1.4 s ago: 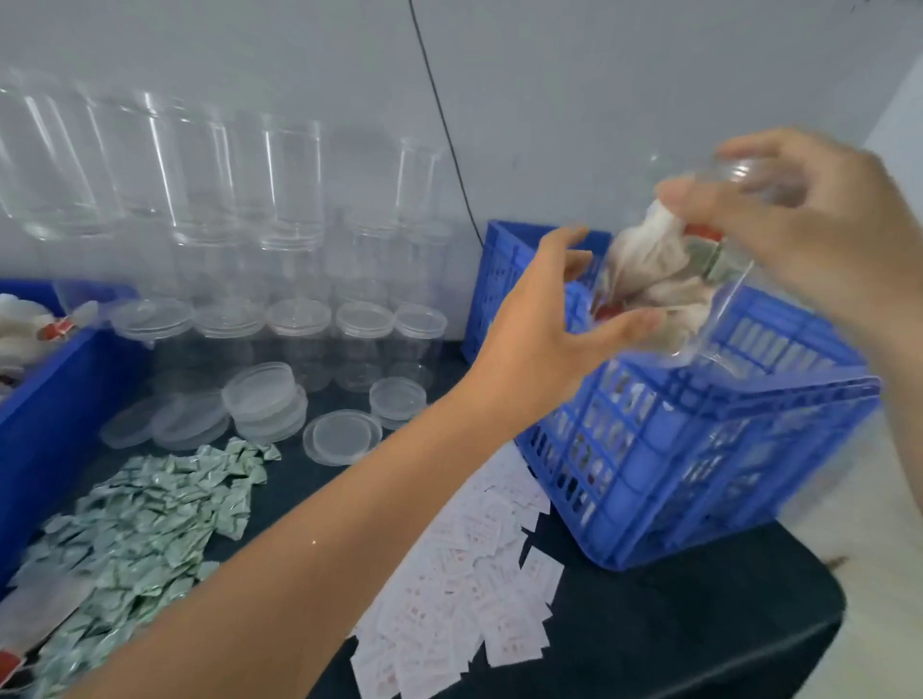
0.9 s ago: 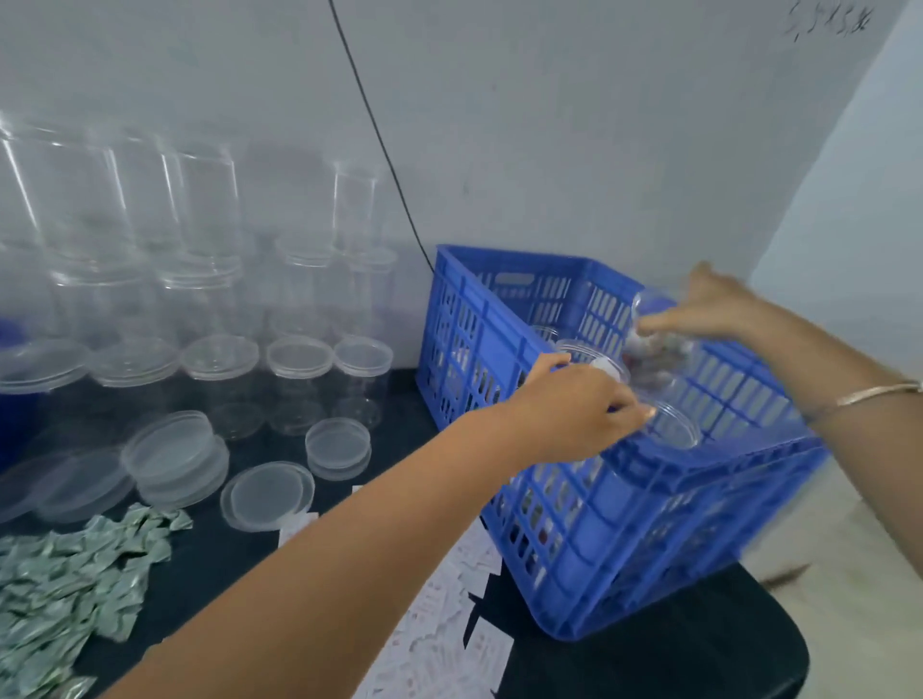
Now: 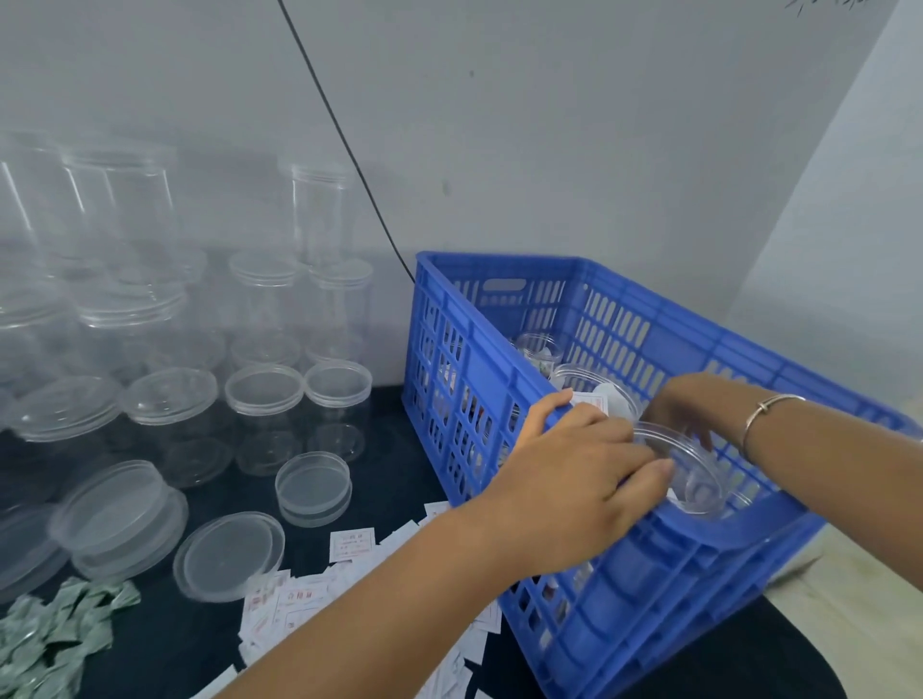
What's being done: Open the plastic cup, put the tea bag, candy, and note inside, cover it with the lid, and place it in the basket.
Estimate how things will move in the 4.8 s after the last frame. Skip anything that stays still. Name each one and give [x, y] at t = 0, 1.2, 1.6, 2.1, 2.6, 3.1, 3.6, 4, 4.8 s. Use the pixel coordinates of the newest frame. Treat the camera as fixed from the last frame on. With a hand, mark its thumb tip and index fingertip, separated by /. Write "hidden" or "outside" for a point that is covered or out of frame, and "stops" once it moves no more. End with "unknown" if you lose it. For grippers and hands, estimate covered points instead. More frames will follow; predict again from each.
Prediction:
clear plastic cup: [127, 219] [127, 219] [149, 212] outside outside outside outside outside outside
translucent round lid: [118, 154] [118, 154] [132, 153] outside outside outside outside outside outside
left hand: [657, 447]/[624, 497] [52, 307]/[65, 277] [109, 296]/[89, 234] outside outside outside outside outside outside
right hand: [659, 464]/[656, 445] [117, 293]/[199, 241] [83, 232]/[194, 185] outside unknown

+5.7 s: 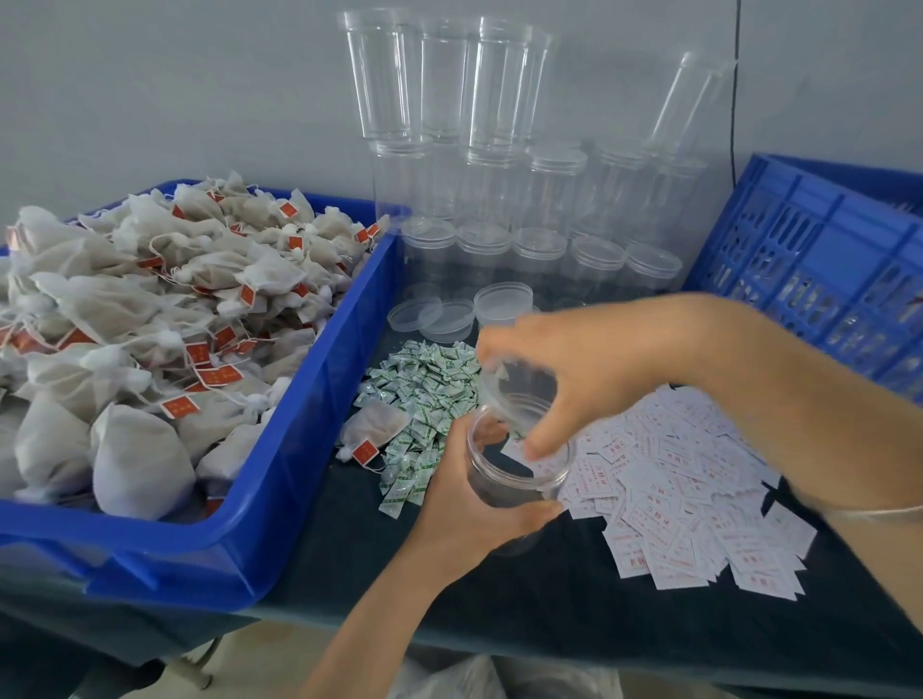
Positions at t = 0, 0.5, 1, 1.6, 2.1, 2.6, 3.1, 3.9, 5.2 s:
clear plastic cup: [515, 483] [516, 472] [520, 471] [522, 463] [516, 469] [484, 473] stops
translucent round lid: [516, 395] [600, 316] [570, 316] [567, 328] stops
white tea bag with red tag: hidden hidden hidden hidden hidden hidden [345, 276] [482, 505] [484, 506]
left hand: [563, 513]/[509, 422] [561, 509]/[504, 413] [564, 510]/[506, 412] [566, 506]/[509, 412] [482, 495]/[478, 376] [281, 379]/[281, 380] [370, 277]/[342, 263] [271, 373]/[276, 367] [321, 204]/[343, 217]
right hand: [522, 462]/[488, 374] [558, 315]/[611, 307] [542, 313]/[571, 320] [571, 344]/[546, 332] [490, 501]/[518, 421] [445, 542]/[491, 425] stops

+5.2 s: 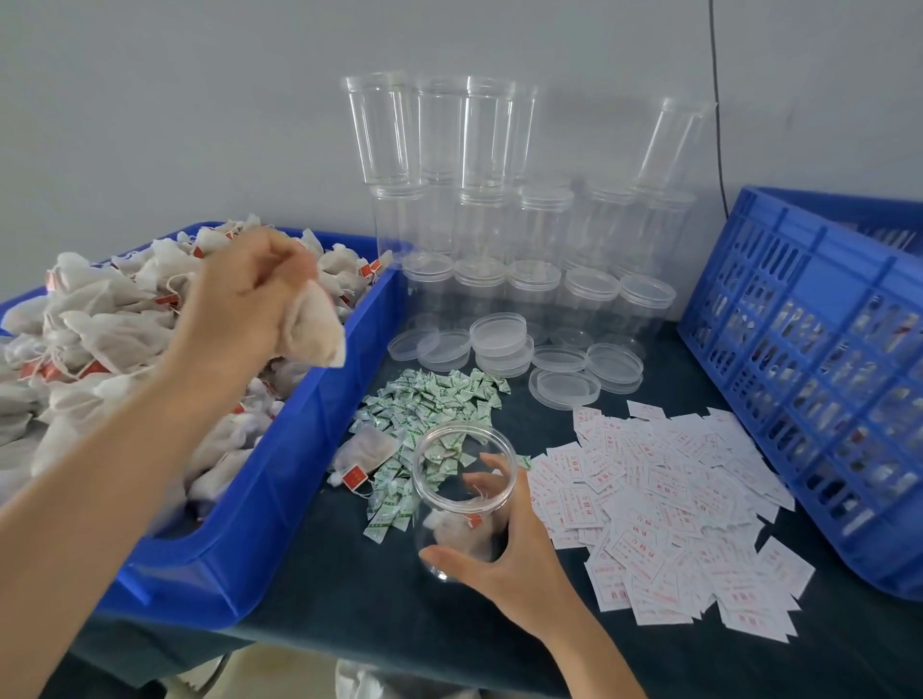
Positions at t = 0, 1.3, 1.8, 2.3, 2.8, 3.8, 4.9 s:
white tea bag with red tag: [313, 326] [456, 488] [451, 484] [452, 484] [452, 486] hidden hidden
white tea bag with red tag: hidden [406, 367] [480, 514] [479, 513] [481, 516] hidden hidden
white tea bag with red tag: hidden hidden hidden [255, 404] [444, 397] [470, 480] [474, 483]
left hand: [305, 251]/[321, 262] [436, 371]/[437, 357] [248, 414]/[260, 415] [247, 425]/[254, 413] [458, 366]/[445, 347] [510, 493]/[472, 409] [516, 495]/[464, 402]
right hand: [419, 559]/[474, 453] [417, 557]/[470, 457] [420, 558]/[473, 457] [420, 560]/[475, 454] [419, 557]/[475, 455] [493, 439]/[482, 421] [559, 424]/[548, 412]

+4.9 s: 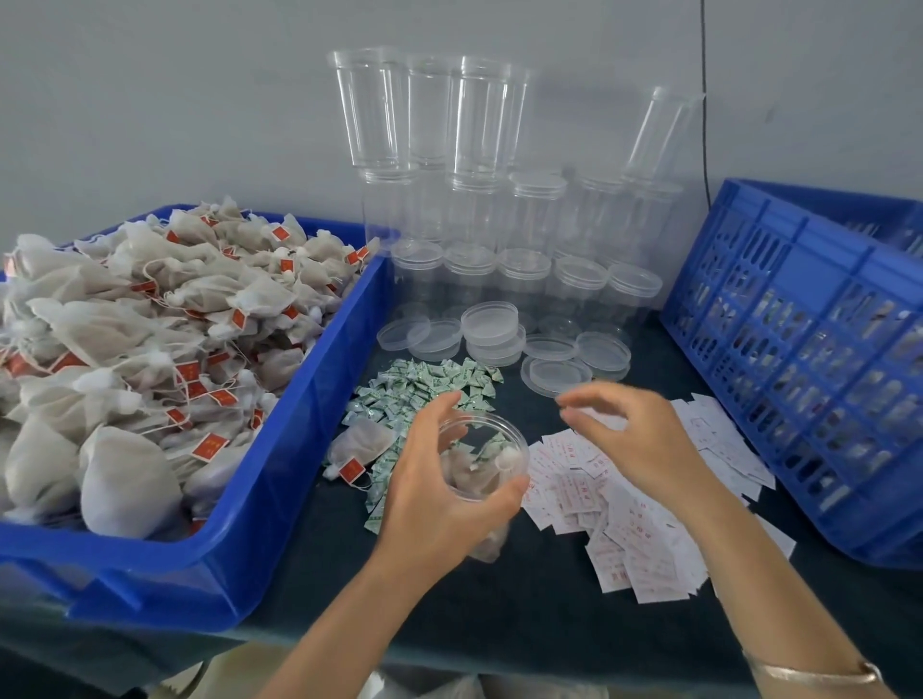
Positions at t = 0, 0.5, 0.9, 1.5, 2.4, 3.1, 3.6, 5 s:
clear plastic cup: [480, 486] [526, 487] [526, 486] [526, 489] [531, 491] [826, 293] outside hidden
white tea bag with red tag: [480, 473] [525, 479] [526, 477] [526, 477] hidden hidden hidden hidden
green wrapped candy: [492, 450] [529, 452] [529, 452] [531, 452] hidden hidden hidden hidden
white paper note with red print: hidden hidden [561, 424] [582, 416] [522, 477] [790, 285] outside hidden
left hand: [523, 484]/[467, 392] [574, 496]/[526, 400] [570, 495]/[526, 401] [570, 497]/[526, 402] [587, 509]/[529, 397] [907, 311]/[801, 216] outside outside
right hand: [561, 412]/[550, 400] [555, 440]/[551, 420] [552, 411]/[565, 415] [580, 405]/[581, 407] [509, 430]/[517, 408] [836, 257]/[798, 229] outside [908, 328]/[912, 337]

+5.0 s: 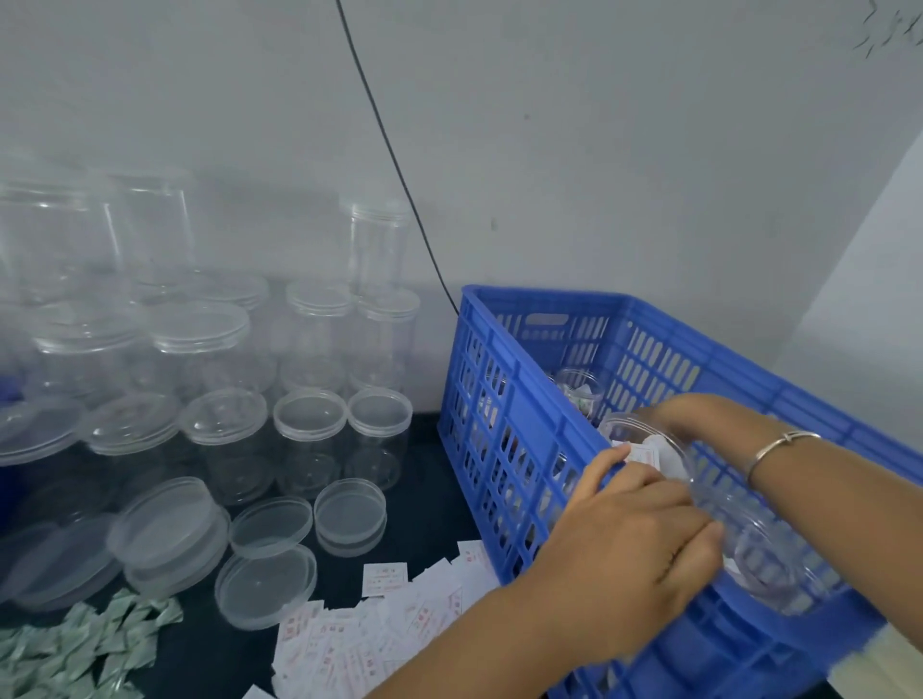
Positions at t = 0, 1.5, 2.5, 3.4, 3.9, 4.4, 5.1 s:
clear plastic cup: [209, 363] [225, 368] outside outside outside outside outside
translucent round lid: [198, 326] [214, 325] outside outside [200, 431] [180, 430] [186, 433]
left hand: [702, 512]/[686, 549] [134, 439]/[110, 383] outside outside outside outside outside
right hand: [629, 450]/[635, 458] [166, 345]/[262, 293] outside outside [178, 439]/[239, 443] [153, 437]/[220, 424] outside

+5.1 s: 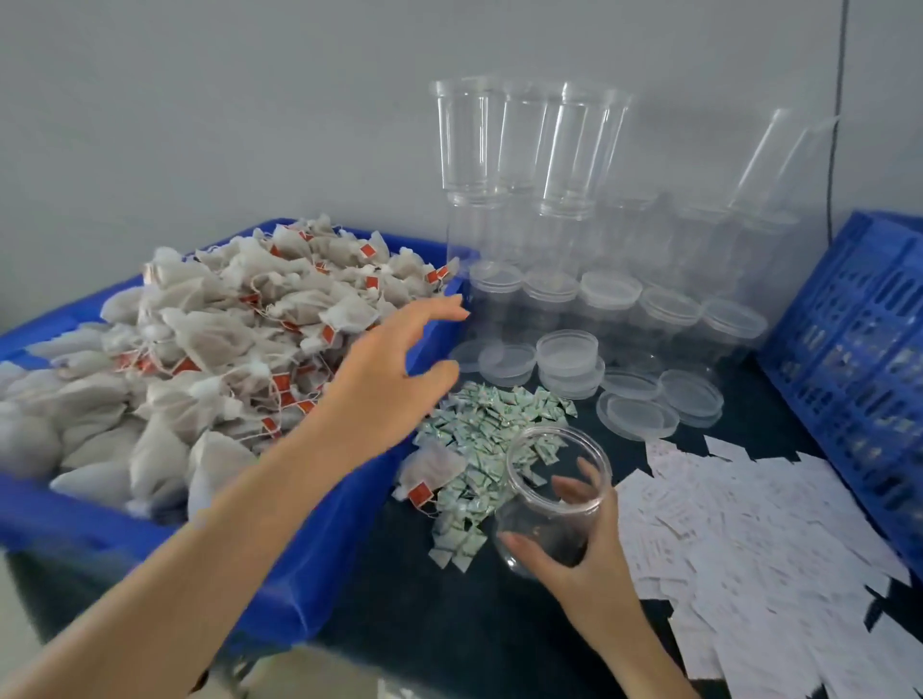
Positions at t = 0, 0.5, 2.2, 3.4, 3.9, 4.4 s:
white tea bag with red tag: hidden hidden [549, 504] [554, 523] stops
white tea bag with red tag: hidden hidden [542, 367] [541, 501] [543, 500] [538, 517]
white tea bag with red tag: hidden hidden hidden [370, 373] [572, 453] [555, 504]
left hand: [453, 363]/[476, 304] [347, 347]/[356, 346] [540, 338]/[553, 332] [362, 380]/[371, 372] [567, 441]/[572, 422] [356, 405]/[366, 405]

